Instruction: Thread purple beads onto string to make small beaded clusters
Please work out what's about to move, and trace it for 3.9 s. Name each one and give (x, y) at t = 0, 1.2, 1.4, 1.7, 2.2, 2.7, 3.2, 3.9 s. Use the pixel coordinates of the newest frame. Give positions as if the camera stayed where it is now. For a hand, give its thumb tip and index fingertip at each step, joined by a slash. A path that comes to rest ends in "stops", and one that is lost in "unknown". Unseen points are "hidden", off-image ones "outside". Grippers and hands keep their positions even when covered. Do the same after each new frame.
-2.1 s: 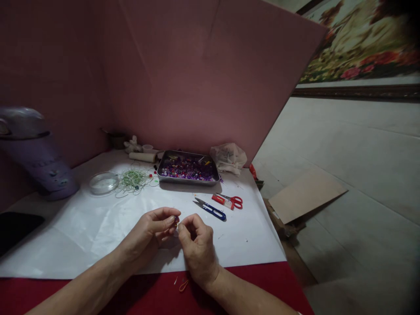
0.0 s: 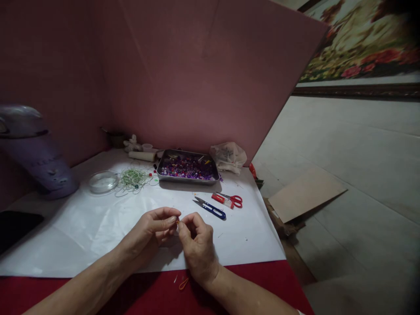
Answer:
orange string: (184, 282) (185, 281) (187, 280) (191, 272) (188, 252) (187, 250) (177, 234) (175, 232)
left hand: (179, 220)/(179, 215) (175, 210)/(174, 206) (167, 200)/(167, 199) (174, 215)/(176, 209) (182, 223)/(180, 227) (178, 211)/(177, 209) (176, 210)/(173, 217) (174, 207)/(171, 213)
right hand: (180, 223)/(180, 230) (184, 218)/(183, 225) (188, 214)/(186, 221) (188, 204)/(190, 210) (180, 193)/(184, 198) (174, 210)/(180, 216) (175, 218)/(175, 222) (171, 211)/(175, 215)

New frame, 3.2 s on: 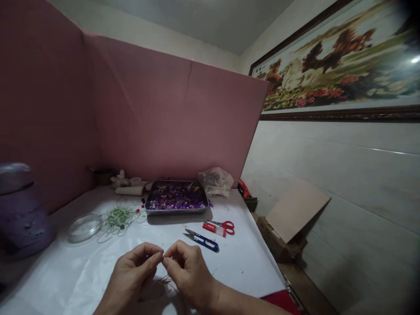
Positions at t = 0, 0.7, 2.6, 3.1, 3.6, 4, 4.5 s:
orange string: (167, 278) (164, 277) (163, 229) (163, 224) (166, 231) (168, 242) (152, 245)
left hand: (165, 249)/(162, 258) (163, 246)/(160, 254) (139, 231)/(139, 229) (139, 229)/(138, 227) (140, 238)/(140, 236) (142, 233)/(142, 233) (150, 215)/(155, 215)
right hand: (165, 259)/(165, 264) (160, 251)/(165, 256) (189, 211)/(189, 217) (200, 204)/(201, 209) (198, 203)/(200, 207) (180, 219)/(182, 223) (173, 242)/(170, 246)

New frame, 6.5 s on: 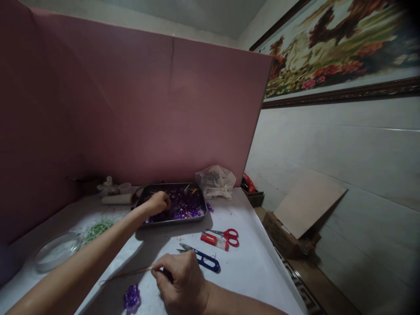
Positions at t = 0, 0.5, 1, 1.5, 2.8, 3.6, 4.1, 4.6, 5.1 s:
orange string: (131, 273) (137, 271) (137, 271) (135, 286) outside (152, 308) outside (154, 313) (155, 307)
small reddish bead: hidden hidden hidden (137, 239) (142, 292) (149, 295) (149, 299) stops
left hand: (174, 205)/(174, 201) (191, 206)/(192, 201) (190, 194)/(190, 191) (138, 243)/(139, 237) (148, 289)/(141, 297) (153, 292)/(150, 296) (151, 295)/(150, 299) (153, 297)/(155, 295) (155, 297)/(154, 294)
right hand: (157, 274)/(151, 274) (157, 274)/(152, 274) (157, 274)/(152, 273) (156, 278)/(153, 284) (156, 314)/outside (158, 308)/(155, 313) (159, 305)/outside (158, 306)/outside (162, 303)/outside

